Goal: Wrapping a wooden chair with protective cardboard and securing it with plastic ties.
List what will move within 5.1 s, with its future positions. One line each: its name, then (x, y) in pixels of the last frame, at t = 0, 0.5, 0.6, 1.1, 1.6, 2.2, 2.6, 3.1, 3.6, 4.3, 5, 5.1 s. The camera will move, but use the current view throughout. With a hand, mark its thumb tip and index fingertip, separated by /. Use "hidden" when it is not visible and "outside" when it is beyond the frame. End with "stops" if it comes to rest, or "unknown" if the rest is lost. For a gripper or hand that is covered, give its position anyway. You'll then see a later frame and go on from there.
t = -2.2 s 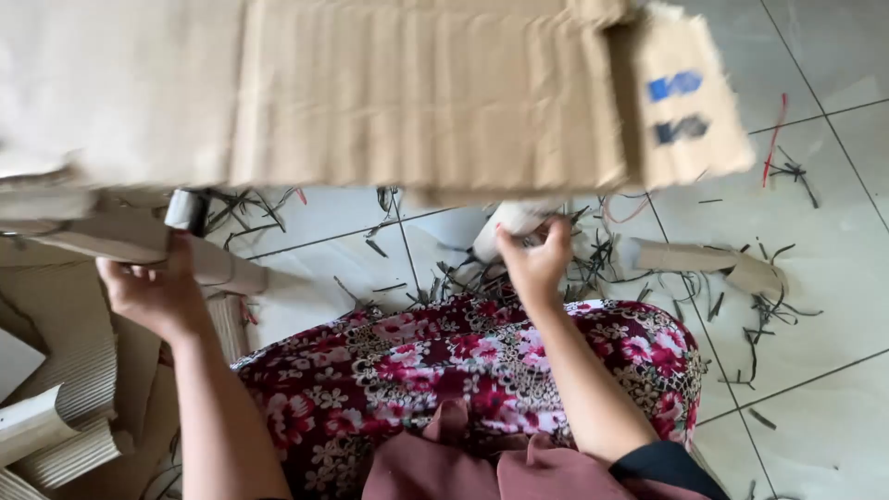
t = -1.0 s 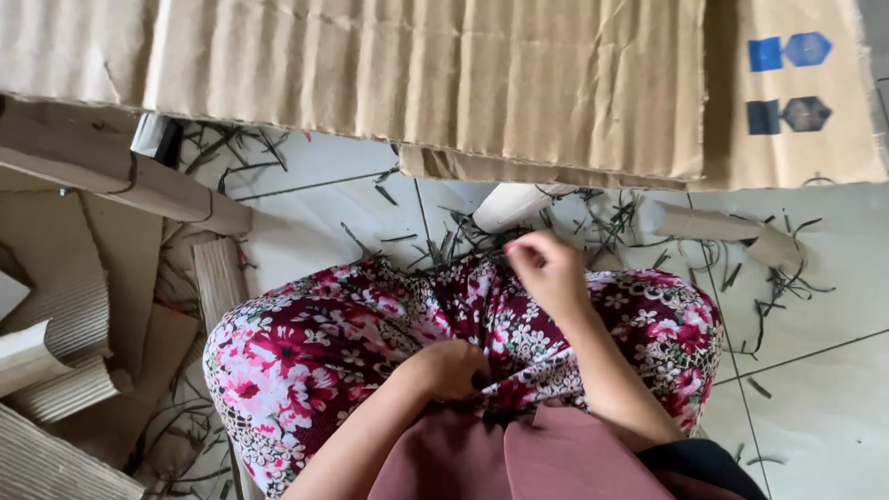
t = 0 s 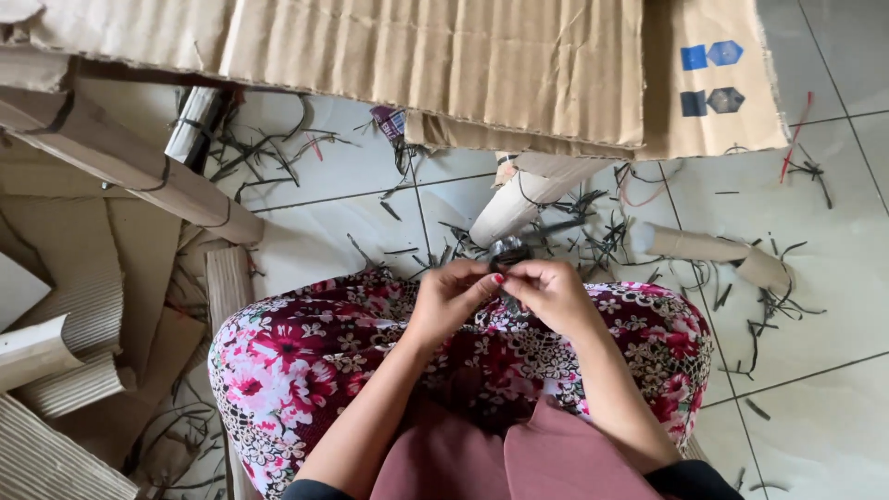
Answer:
black plastic tie: (500, 267) (489, 283) (490, 284) (491, 280) (491, 271) (494, 267) (493, 265) (441, 251) (417, 242) (466, 248) (475, 248) (474, 248)
left hand: (498, 280)/(497, 271) (475, 274)/(481, 281) (480, 277)/(480, 283) (493, 283)/(483, 284) (496, 290)/(482, 283) (488, 279)/(480, 254) (491, 280)/(482, 250) (427, 239)/(435, 225) (412, 232)/(411, 226) (467, 260)/(464, 255) (470, 261)/(468, 252) (476, 263)/(473, 250)
right hand: (504, 282)/(502, 280) (496, 292)/(500, 301) (494, 295)/(501, 304) (500, 276)/(503, 266) (493, 281)/(493, 271) (504, 269)/(503, 271) (498, 273)/(499, 273) (544, 247)/(538, 247) (606, 242)/(604, 237) (479, 254)/(478, 248) (484, 256)/(484, 261) (480, 261)/(479, 266)

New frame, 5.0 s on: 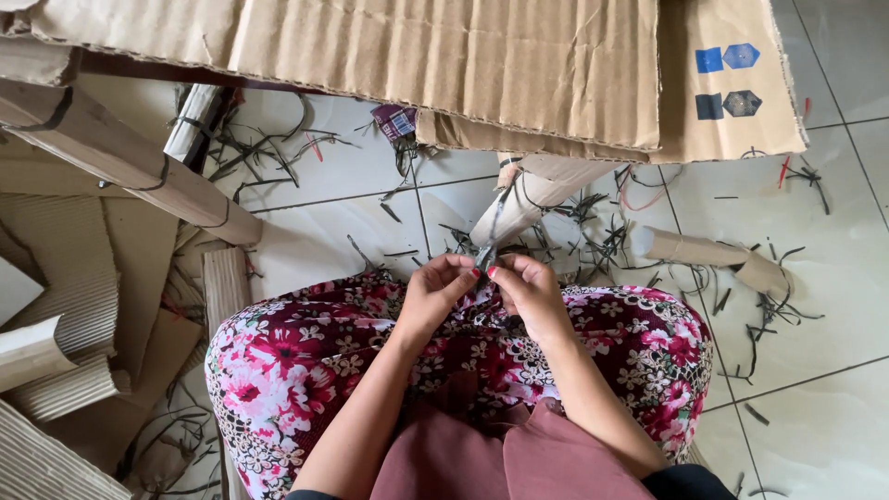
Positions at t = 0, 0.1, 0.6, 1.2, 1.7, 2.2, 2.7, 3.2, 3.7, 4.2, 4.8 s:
black plastic tie: (483, 261) (482, 261) (483, 267) (472, 266) (478, 267) (462, 268) (439, 274) (479, 271) (489, 269) stops
left hand: (478, 274)/(476, 265) (484, 275)/(480, 263) (481, 280)/(475, 275) (457, 259)/(462, 260) (447, 255)/(451, 257) (416, 250)/(432, 248) (423, 247)/(431, 244) (482, 284)/(475, 277) (481, 286)/(471, 260) (476, 280)/(466, 253) (459, 278)/(479, 265)
right hand: (492, 269)/(492, 274) (488, 274)/(487, 279) (488, 278)/(487, 274) (495, 282)/(492, 281) (513, 263)/(512, 261) (512, 270)/(506, 285) (546, 244)/(545, 264) (481, 275)/(484, 269) (495, 272)/(497, 274) (489, 283)/(493, 282) (521, 251)/(521, 258)

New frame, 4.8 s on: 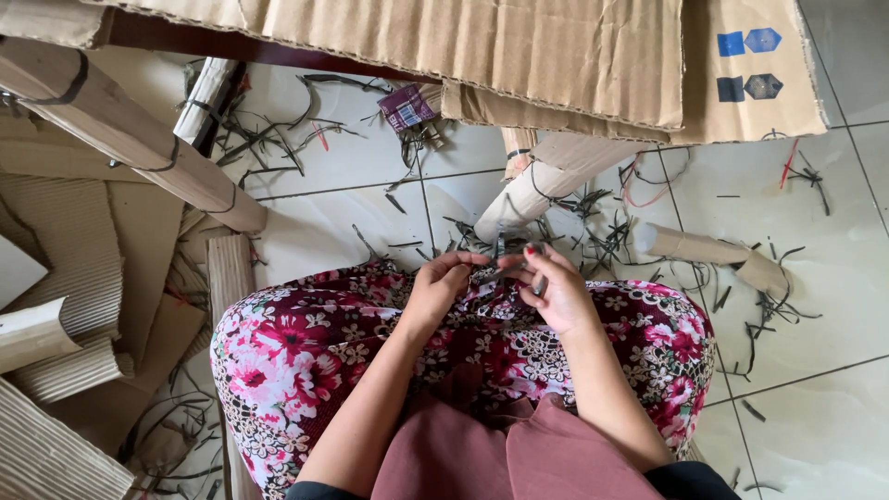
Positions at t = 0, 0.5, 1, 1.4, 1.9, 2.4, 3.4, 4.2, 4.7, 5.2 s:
black plastic tie: (495, 261) (502, 291) (427, 229) (451, 248) (485, 251) (492, 272) (491, 275) (561, 246) (677, 177) hidden
wide black plastic strip: hidden hidden (583, 245) (492, 283) hidden hidden hidden hidden hidden hidden
left hand: (464, 271)/(484, 259) (495, 330)/(490, 344) (405, 233)/(400, 257) (442, 241)/(456, 269) (473, 258)/(479, 280) (484, 267)/(469, 267) (480, 273)/(488, 262) (544, 241)/(544, 243) (539, 204)/(541, 176) (502, 175)/(502, 144)
right hand: (527, 245)/(526, 252) (542, 242)/(545, 246) (578, 223)/(573, 256) (495, 308)/(505, 284) (496, 263)/(499, 255) (491, 272)/(491, 270) (506, 277)/(499, 263) (576, 265)/(578, 249) (699, 216)/(711, 200) (647, 139)/(643, 132)

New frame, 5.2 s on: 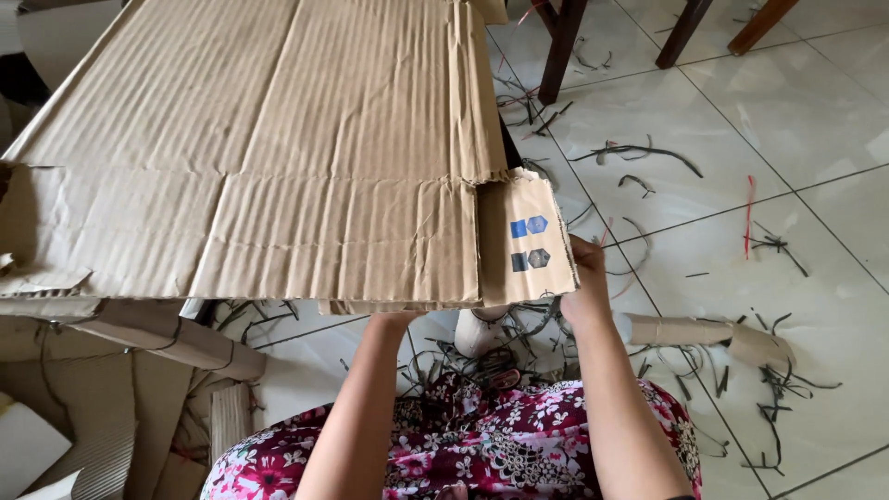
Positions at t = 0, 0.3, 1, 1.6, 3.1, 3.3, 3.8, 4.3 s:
left hand: (437, 296)/(432, 271) (432, 287)/(435, 279) (466, 300)/(453, 331) (477, 337)/(477, 325) (479, 321)/(484, 309) (490, 306)/(485, 307) (455, 302)/(461, 297) (478, 291)/(488, 316)
right hand: (557, 245)/(552, 240) (558, 250)/(547, 242) (518, 294)/(533, 304) (504, 288)/(514, 273) (516, 306)/(502, 290) (513, 306)/(503, 313) (509, 310)/(499, 307) (508, 300)/(526, 300)

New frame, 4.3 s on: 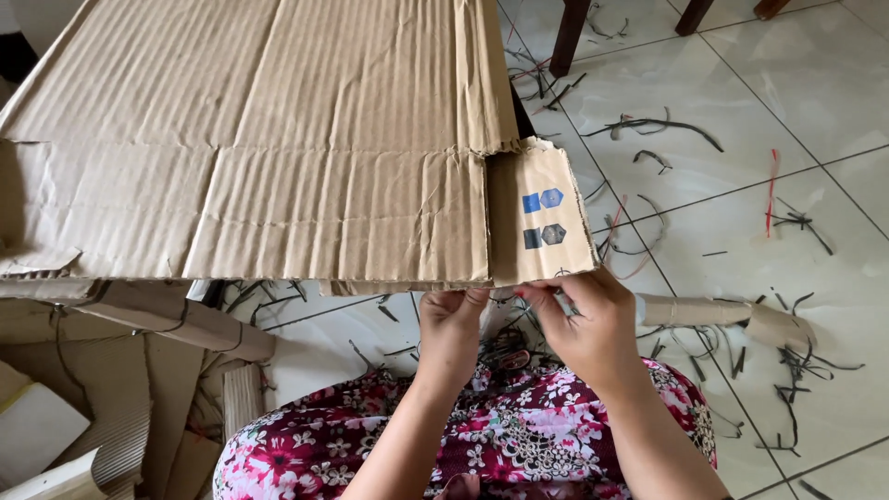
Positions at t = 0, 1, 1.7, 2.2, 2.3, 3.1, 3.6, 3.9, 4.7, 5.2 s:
black plastic tie: (501, 297) hidden hidden hidden hidden (495, 300) hidden hidden hidden (466, 305)
black-handled scissors: (506, 350) (506, 350) (506, 350) (506, 350) (506, 350) (506, 350) (506, 350) hidden hidden (484, 341)
left hand: (484, 272)/(495, 298) (498, 272)/(484, 258) (476, 270)/(500, 277) (490, 265)/(490, 278) (490, 270)/(487, 281) (477, 286)/(486, 279) (454, 304)/(460, 255) (483, 309)/(492, 320) (471, 437)/(471, 405) (462, 421)/(456, 396)
right hand: (515, 282)/(534, 281) (545, 286)/(548, 288) (534, 265)/(560, 290) (537, 271)/(536, 283) (541, 273)/(534, 278) (513, 296)/(510, 300) (540, 299)/(550, 310) (491, 334)/(488, 336) (503, 342)/(501, 339) (498, 360)/(503, 350)

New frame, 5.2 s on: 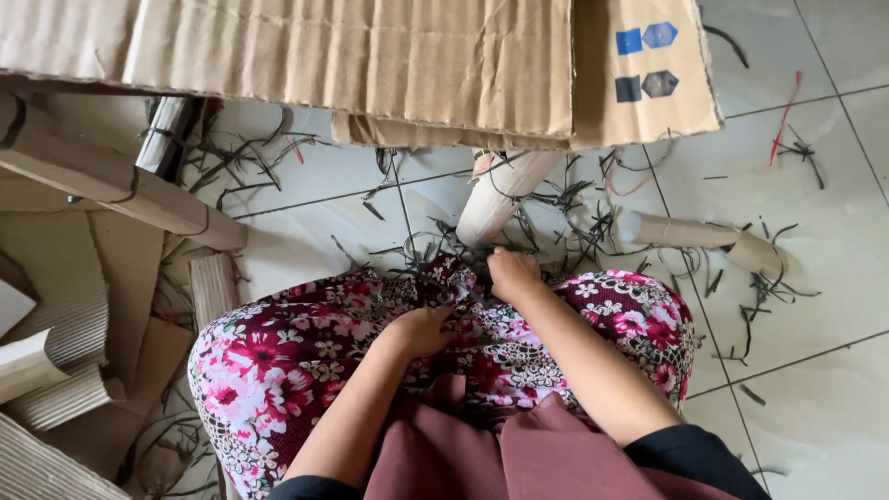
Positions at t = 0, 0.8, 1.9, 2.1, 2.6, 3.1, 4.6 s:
black plastic tie: (503, 187) (503, 187) (503, 187) (511, 191) (529, 198) (519, 184) hidden
wide black plastic strip: (461, 287) (397, 247) hidden hidden hidden hidden hidden
black-handled scissors: (482, 264) (462, 268) (583, 287) (594, 284) (567, 272) (560, 233) (603, 264)
left hand: (457, 336)/(450, 314) (419, 250)/(410, 256) (475, 208)/(410, 173) (570, 181)/(526, 129) (517, 184)/(505, 192) (515, 191)/(501, 193) (474, 236)/(477, 228)
right hand: (494, 284)/(500, 275) (489, 266)/(470, 252) (630, 341)/(568, 325) (633, 344)/(565, 327) (593, 328)/(551, 305) (588, 285)/(555, 271) (613, 261)/(590, 286)

